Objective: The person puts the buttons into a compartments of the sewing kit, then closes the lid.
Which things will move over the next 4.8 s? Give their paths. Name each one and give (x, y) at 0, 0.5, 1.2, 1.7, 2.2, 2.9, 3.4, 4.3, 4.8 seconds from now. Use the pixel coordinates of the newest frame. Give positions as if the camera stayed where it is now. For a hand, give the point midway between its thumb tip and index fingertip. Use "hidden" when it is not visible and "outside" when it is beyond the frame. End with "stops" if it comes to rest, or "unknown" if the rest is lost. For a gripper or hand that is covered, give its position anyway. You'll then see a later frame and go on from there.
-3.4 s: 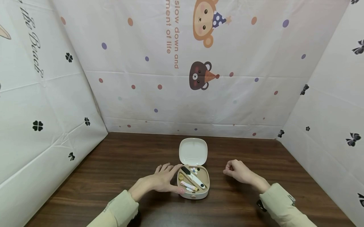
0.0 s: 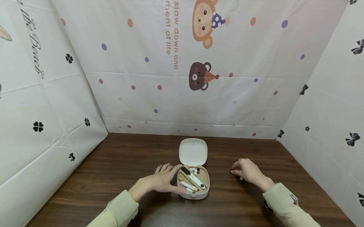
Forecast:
right hand: (234, 174) (234, 174) (234, 175) (227, 175) (219, 174) (212, 174) (206, 174) (202, 174) (202, 174)

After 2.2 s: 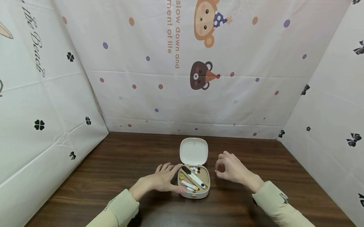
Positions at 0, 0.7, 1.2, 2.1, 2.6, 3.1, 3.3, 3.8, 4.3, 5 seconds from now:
right hand: (219, 173) (213, 174) (207, 174) (203, 173) (203, 174) (207, 171) (218, 168) (241, 171) (240, 176) (240, 177)

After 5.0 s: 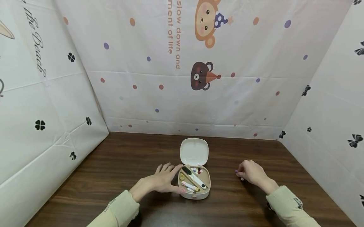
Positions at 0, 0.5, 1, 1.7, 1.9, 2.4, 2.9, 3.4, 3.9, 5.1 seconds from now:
yellow button: (238, 174) hidden hidden hidden hidden hidden hidden hidden hidden (199, 172)
right hand: (240, 177) (241, 177) (242, 176) (224, 174) (217, 174) (206, 176) (201, 178) (201, 177) (205, 177) (244, 176)

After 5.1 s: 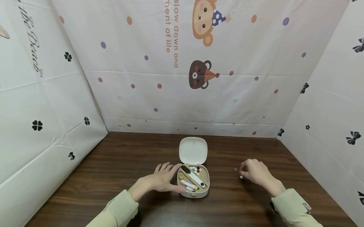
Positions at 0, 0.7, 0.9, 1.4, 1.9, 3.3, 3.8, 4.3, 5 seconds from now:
right hand: (243, 175) (244, 181) (243, 180) (244, 180) (245, 180) (218, 171) (207, 173) stops

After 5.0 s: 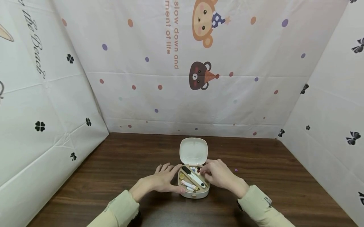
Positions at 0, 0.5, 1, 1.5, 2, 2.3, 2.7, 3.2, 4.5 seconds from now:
right hand: (205, 175) (230, 166) (238, 172) (238, 174) (240, 176) (240, 176) (240, 177) (240, 177) (210, 173)

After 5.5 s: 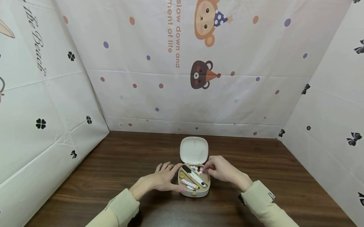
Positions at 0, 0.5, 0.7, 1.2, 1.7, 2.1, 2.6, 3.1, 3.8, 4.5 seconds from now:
right hand: (207, 173) (208, 174) (208, 174) (209, 174) (211, 172) (236, 175) (246, 182) (246, 183) (248, 184) (244, 181)

